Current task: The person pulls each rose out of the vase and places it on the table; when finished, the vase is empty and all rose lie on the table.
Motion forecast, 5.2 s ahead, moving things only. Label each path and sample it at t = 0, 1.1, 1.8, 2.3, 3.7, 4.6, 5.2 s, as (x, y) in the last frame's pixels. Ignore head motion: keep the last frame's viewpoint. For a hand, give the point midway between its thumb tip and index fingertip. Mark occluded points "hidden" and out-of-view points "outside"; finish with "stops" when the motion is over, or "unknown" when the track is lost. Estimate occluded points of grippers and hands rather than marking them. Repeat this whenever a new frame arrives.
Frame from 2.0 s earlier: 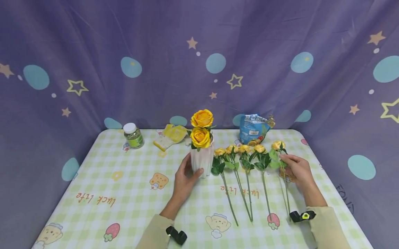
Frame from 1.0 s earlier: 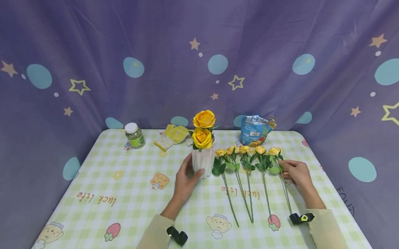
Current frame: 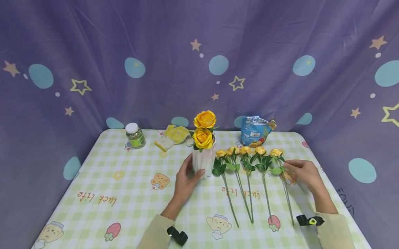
right hand: (280, 163) (277, 150) (260, 149) (241, 145) (207, 124) (201, 130) (200, 132)

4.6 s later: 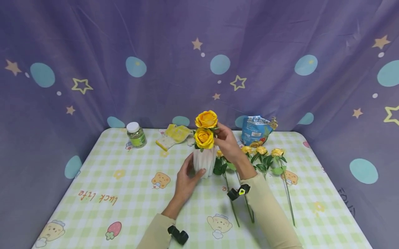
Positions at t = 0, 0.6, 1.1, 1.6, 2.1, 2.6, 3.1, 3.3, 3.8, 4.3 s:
yellow rose: (207, 122) (209, 123) (213, 124) (213, 121) (217, 118) (223, 113) (230, 111) (233, 109) (241, 105) (250, 103)
right hand: (202, 129) (201, 131) (204, 125) (206, 119) (212, 112) (220, 106) (229, 101) (233, 99) (244, 94) (255, 89)

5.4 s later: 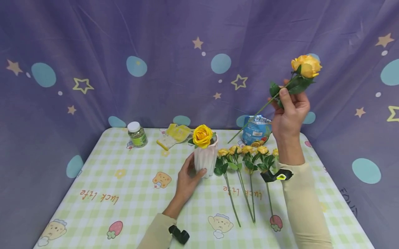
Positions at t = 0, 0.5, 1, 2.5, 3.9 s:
yellow rose: (274, 98) (276, 115) (274, 145) (304, 173) (298, 174)
right hand: (278, 84) (274, 102) (273, 130) (295, 161) (295, 164)

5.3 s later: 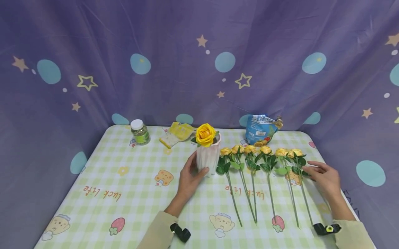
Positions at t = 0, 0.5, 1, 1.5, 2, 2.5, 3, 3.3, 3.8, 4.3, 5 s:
right hand: (300, 165) (302, 160) (300, 155) (293, 151) (274, 149) (255, 147) (230, 148) (217, 146) (207, 142) (201, 144) (203, 141)

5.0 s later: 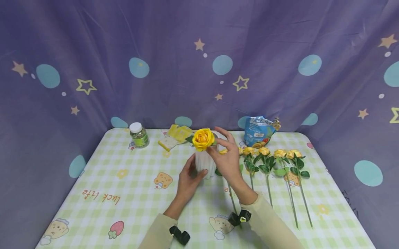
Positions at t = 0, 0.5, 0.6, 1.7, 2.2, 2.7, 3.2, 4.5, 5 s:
yellow rose: (203, 140) (212, 135) (213, 134) (227, 125) (243, 114) (260, 109) (276, 110) (291, 147) (305, 151)
right hand: (201, 143) (206, 135) (207, 133) (225, 117) (246, 105) (267, 99) (287, 98) (294, 133) (308, 141)

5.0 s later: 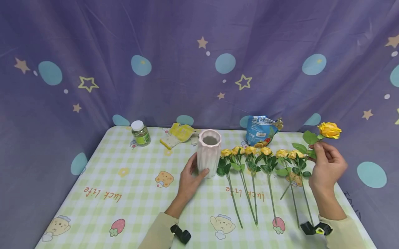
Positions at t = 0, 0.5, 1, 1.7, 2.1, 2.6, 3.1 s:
yellow rose: (309, 152) (323, 164) (322, 173) (320, 176) (318, 177) stops
right hand: (311, 142) (322, 146) (311, 156) (311, 165) (311, 167) (317, 166) unknown

